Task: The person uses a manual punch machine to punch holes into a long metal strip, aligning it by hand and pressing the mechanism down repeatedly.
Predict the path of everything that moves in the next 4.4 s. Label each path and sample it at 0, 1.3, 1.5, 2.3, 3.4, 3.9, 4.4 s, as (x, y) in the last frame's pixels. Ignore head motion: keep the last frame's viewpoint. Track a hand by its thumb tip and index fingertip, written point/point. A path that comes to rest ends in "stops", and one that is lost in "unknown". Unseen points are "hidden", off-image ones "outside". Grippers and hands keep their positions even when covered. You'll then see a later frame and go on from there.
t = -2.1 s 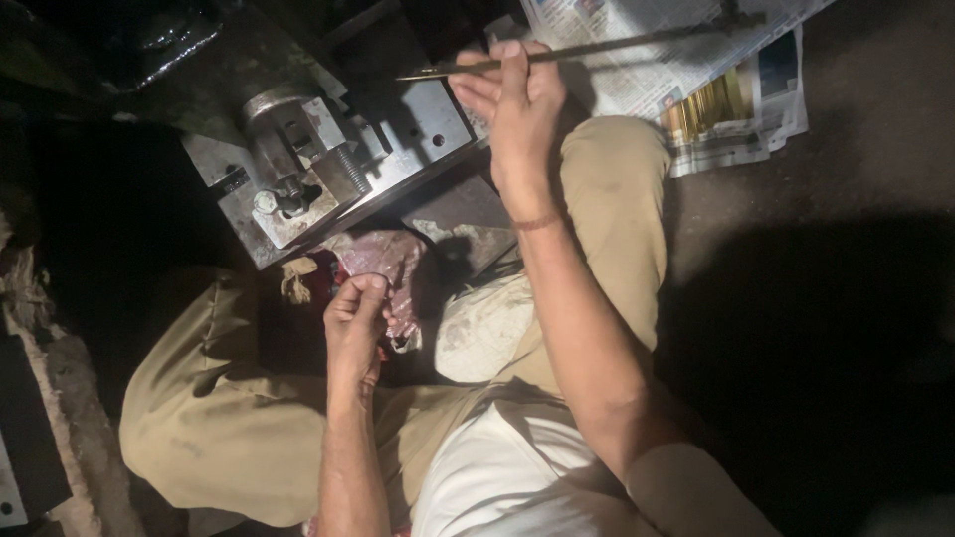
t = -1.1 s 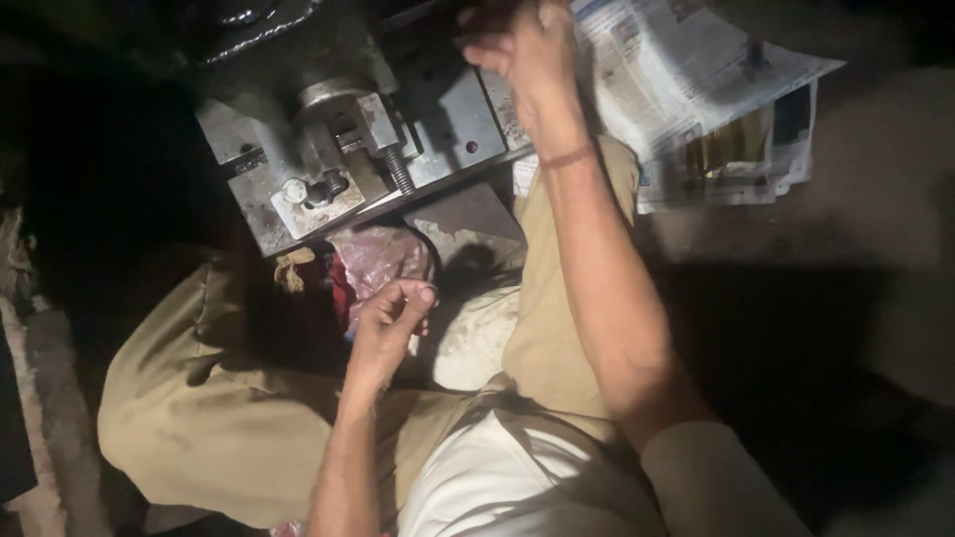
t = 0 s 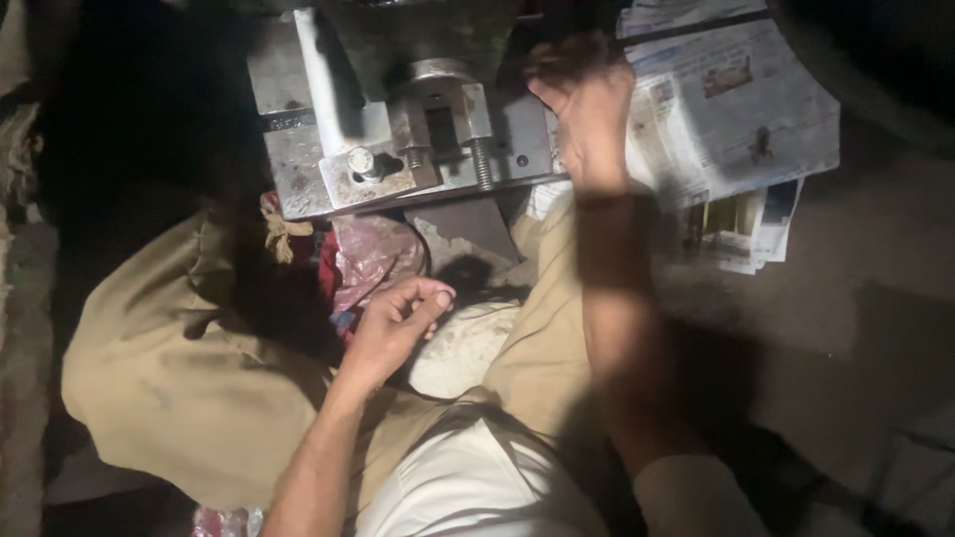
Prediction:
long thin brass strip: (642, 37) (663, 30) (651, 34) (651, 36) (669, 32) stops
left hand: (444, 300)/(451, 298) (458, 305)/(466, 299) (460, 303)/(469, 302) (468, 313)/(478, 297) (474, 322)/(486, 302) (478, 322)/(493, 303) (480, 324)/(496, 308)
right hand: (585, 45)/(572, 41) (609, 38)/(613, 51) (614, 38)/(608, 40) (617, 29)/(611, 33) (652, 23)/(640, 23) (642, 22)/(632, 26) (647, 29)/(638, 42)

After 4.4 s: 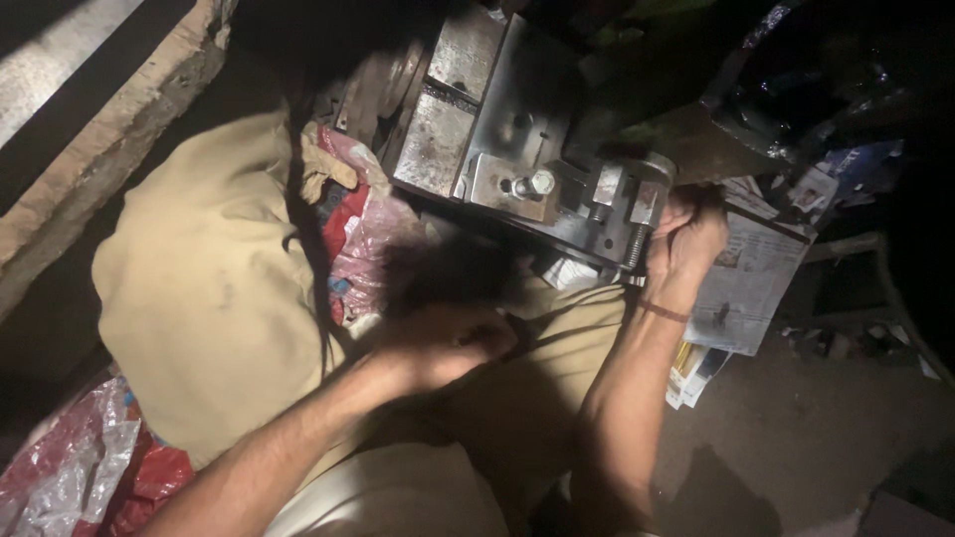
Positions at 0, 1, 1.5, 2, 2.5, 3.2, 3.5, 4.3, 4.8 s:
long thin brass strip: (716, 204) (719, 203) (710, 200) (708, 200) (703, 200) (696, 194) stops
left hand: (500, 348)/(509, 338) (484, 172)/(492, 167) (552, 113)/(531, 104) (549, 113)/(522, 104) (548, 114)/(530, 111) (551, 111)/(532, 117) (545, 115)/(530, 120) (539, 103)/(528, 105) (547, 111)/(532, 118)

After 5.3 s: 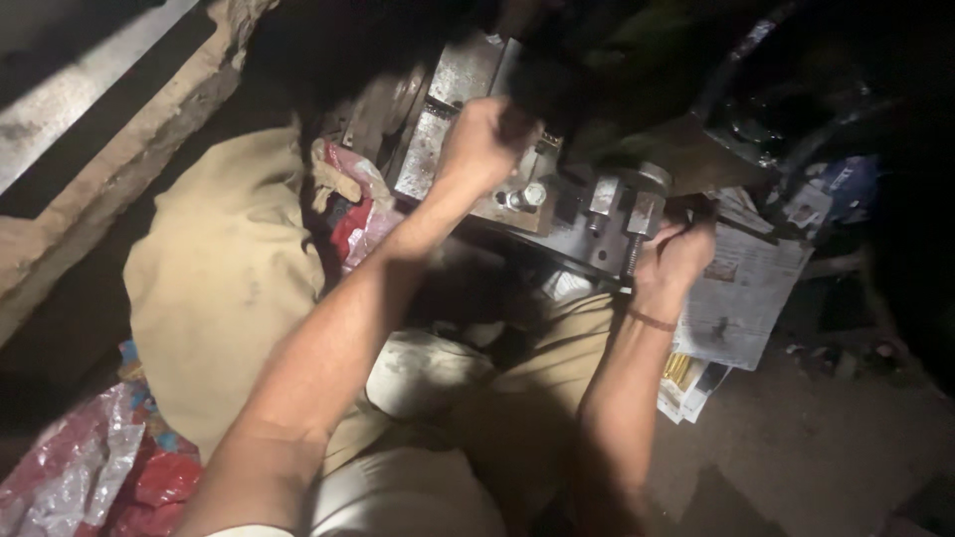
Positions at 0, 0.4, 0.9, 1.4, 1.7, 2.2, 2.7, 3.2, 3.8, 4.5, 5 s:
long thin brass strip: (680, 201) (675, 204) (667, 200) (661, 198) (664, 199) (658, 199) stops
left hand: (541, 124)/(530, 130) (543, 127)/(531, 135) (543, 128)/(538, 142) (545, 131)/(544, 141) (540, 129)/(539, 143) (537, 132)/(537, 142) (546, 128)/(545, 141) (533, 125)/(534, 144) (526, 122)/(530, 142) (543, 130)/(541, 146) (531, 126)/(533, 151)
right hand: (704, 202)/(691, 197) (702, 206)/(682, 211) (703, 202)/(685, 194) (691, 203)/(683, 215) (697, 207)/(688, 198) (688, 212)/(683, 216) (702, 199)/(685, 190) (685, 205)/(678, 208) (688, 209)/(679, 213) (691, 207)/(680, 209) (700, 210)/(687, 204)

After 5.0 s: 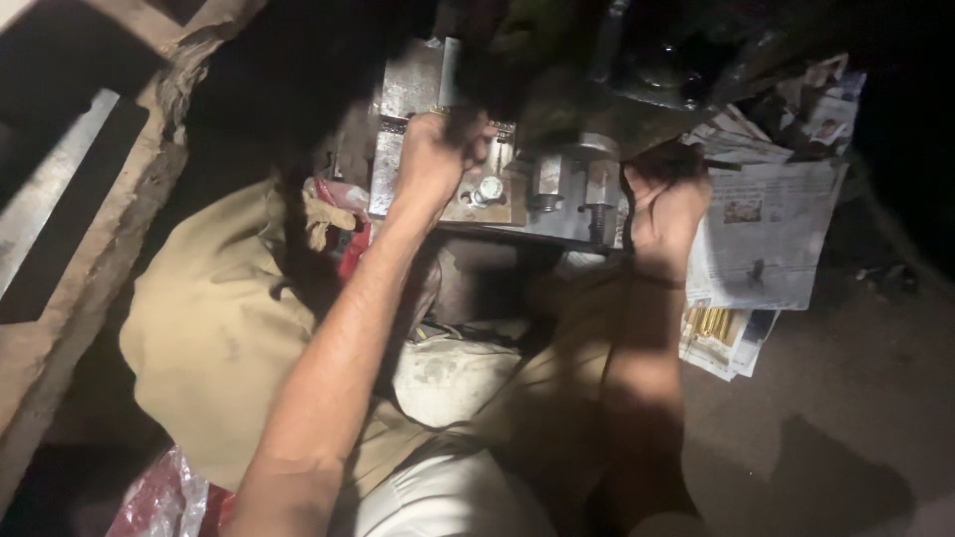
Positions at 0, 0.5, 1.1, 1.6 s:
left hand: (478, 114)/(490, 137) (475, 113)/(486, 138) (483, 123)/(489, 141) (515, 100)/(525, 124)
right hand: (690, 148)/(674, 145) (686, 151)/(669, 160) (663, 164)/(648, 165) (656, 160)/(630, 149)

